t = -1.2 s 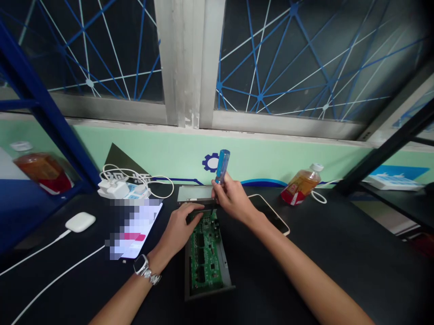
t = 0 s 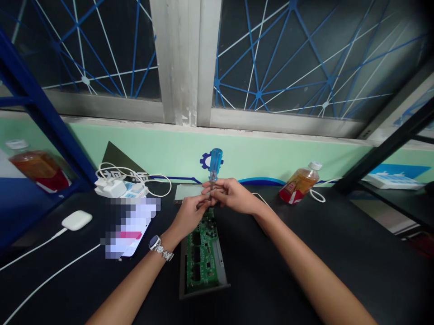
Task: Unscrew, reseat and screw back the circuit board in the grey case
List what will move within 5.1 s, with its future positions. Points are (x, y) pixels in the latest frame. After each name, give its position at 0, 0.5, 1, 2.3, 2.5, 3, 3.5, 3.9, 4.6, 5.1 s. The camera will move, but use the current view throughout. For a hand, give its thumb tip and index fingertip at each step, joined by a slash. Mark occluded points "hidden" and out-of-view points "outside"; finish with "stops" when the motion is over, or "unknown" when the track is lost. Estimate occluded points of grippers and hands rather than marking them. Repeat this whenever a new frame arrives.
blue-handled screwdriver: (214, 177) (213, 181) (216, 179) (213, 181) (215, 180) (212, 180) (203, 179) (203, 180) hidden (233, 247)
left hand: (212, 202)/(217, 205) (216, 203)/(210, 204) (213, 202)/(218, 203) (216, 203)/(211, 203) (214, 202)/(214, 203) (213, 201)/(217, 201) (212, 201)/(218, 200) (212, 201)/(219, 201) (207, 202)/(209, 191) (188, 232)/(176, 244)
right hand: (210, 192)/(203, 191) (206, 192)/(213, 194) (209, 190)/(205, 191) (208, 191)/(213, 194) (206, 191)/(214, 192) (206, 190)/(209, 192) (211, 184)/(213, 186) (211, 181)/(218, 185) (211, 176)/(216, 180) (233, 219)/(243, 229)

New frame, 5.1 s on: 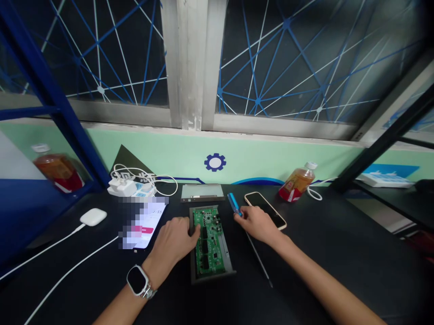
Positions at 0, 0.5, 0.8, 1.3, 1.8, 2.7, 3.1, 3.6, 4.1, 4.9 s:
blue-handled screwdriver: (243, 224) (237, 227) (243, 249) (243, 249) (243, 249) (243, 249) (243, 249) (243, 249) (243, 249) (246, 192)
grey case with circuit board: (210, 242) (210, 243) (206, 238) (200, 228) (194, 224) (203, 219) (216, 198) (203, 211) (202, 206) (203, 204)
grey case cover: (203, 191) (203, 191) (198, 191) (232, 177) (211, 213) (206, 212) (212, 198) hidden hidden hidden
left hand: (197, 225)/(187, 236) (195, 224)/(190, 227) (191, 219)/(188, 226) (191, 207)/(184, 200) (192, 205)/(187, 192) (191, 202)/(187, 188) (172, 220)/(173, 218) (172, 211)/(175, 214) (199, 214)/(203, 215) (201, 219)/(204, 210)
right hand: (237, 214)/(246, 223) (225, 210)/(236, 208) (211, 200)/(209, 196) (248, 181)/(240, 184) (226, 208)/(221, 216) (219, 229)/(216, 203) (229, 217)/(224, 195) (227, 226)/(210, 211) (218, 222)/(208, 211) (244, 199)/(243, 203)

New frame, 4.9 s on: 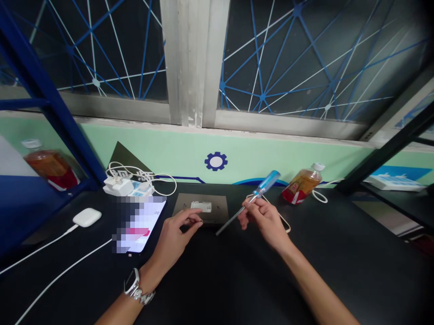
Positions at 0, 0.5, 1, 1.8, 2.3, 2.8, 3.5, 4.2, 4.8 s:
blue-handled screwdriver: (252, 200) (257, 203) (255, 198) (233, 188) (233, 186) (231, 186) (228, 187) stops
left hand: (200, 222)/(203, 212) (202, 223)/(204, 214) (205, 223)/(210, 217) (218, 217)/(222, 216) (221, 214)/(226, 214) (225, 214)/(220, 211) (225, 215)/(222, 207) (220, 212)/(226, 209) (221, 213)/(224, 210)
right hand: (246, 203)/(246, 207) (245, 203)/(243, 207) (246, 201)/(238, 199) (224, 199)/(225, 206) (219, 202)/(216, 193) (217, 202)/(223, 204) (220, 201)/(221, 200) (223, 198)/(218, 200) (220, 200)/(216, 196)

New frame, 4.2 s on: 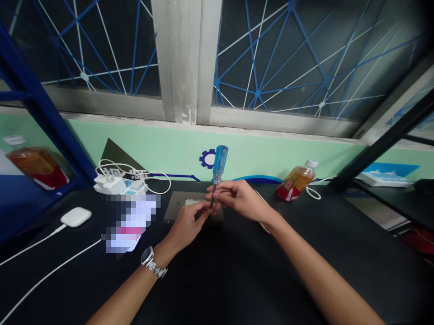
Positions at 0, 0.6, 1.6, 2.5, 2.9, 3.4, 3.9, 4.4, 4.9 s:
blue-handled screwdriver: (216, 181) (215, 180) (217, 184) (220, 181) (233, 167) (249, 185) (247, 202) stops
grey case with circuit board: (195, 204) (195, 204) (195, 204) (195, 204) (195, 204) (195, 204) (197, 209) (202, 207) (199, 226)
left hand: (212, 210)/(219, 206) (214, 210)/(217, 207) (216, 213)/(215, 208) (195, 225)/(212, 219) (196, 227)/(211, 221) (199, 234)/(212, 222) (203, 236)/(213, 223) (209, 225)/(218, 196) (203, 195)/(208, 188)
right hand: (215, 195)/(210, 197) (211, 197)/(208, 193) (207, 199)/(216, 198) (210, 192)/(221, 200) (222, 179)/(230, 187) (241, 191)/(238, 197) (243, 203)/(240, 208) (239, 206)/(239, 209) (237, 207)/(237, 209)

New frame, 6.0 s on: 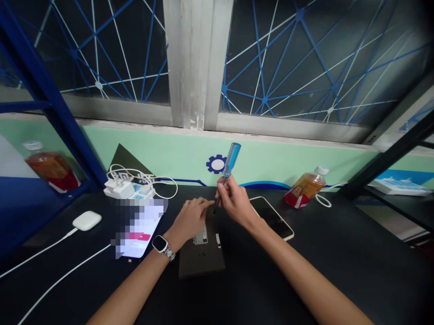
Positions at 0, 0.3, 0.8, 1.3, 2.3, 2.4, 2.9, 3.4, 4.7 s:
left hand: (206, 209)/(216, 201) (207, 208)/(216, 202) (210, 207)/(218, 198) (220, 205)/(219, 206) stops
right hand: (220, 186)/(218, 187) (217, 187)/(215, 189) (218, 189)/(209, 184) (215, 192)/(213, 186) (215, 192)/(214, 188) (215, 192)/(217, 191) (217, 192)/(215, 192) (217, 194)/(217, 194) (214, 195)/(217, 192)

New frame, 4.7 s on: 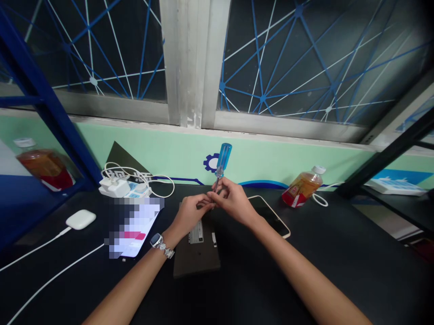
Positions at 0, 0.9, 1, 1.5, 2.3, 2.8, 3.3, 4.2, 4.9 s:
blue-handled screwdriver: (219, 177) (218, 177) (217, 178) (217, 177) (223, 173) (253, 199) (251, 205) (241, 207) (235, 221)
left hand: (215, 205)/(217, 206) (213, 205)/(217, 205) (215, 205)/(216, 206) (213, 204)/(220, 201) (204, 202)/(207, 200) (203, 224)/(205, 219) (200, 220)/(203, 221) (197, 226)/(202, 208) (190, 219)/(186, 226)
right hand: (210, 194)/(213, 191) (209, 196)/(211, 188) (210, 196)/(214, 195) (212, 193)/(208, 193) (214, 188)/(212, 190) (234, 205)/(243, 203) (234, 210)/(243, 209) (233, 211)/(237, 217) (229, 223)/(237, 223)

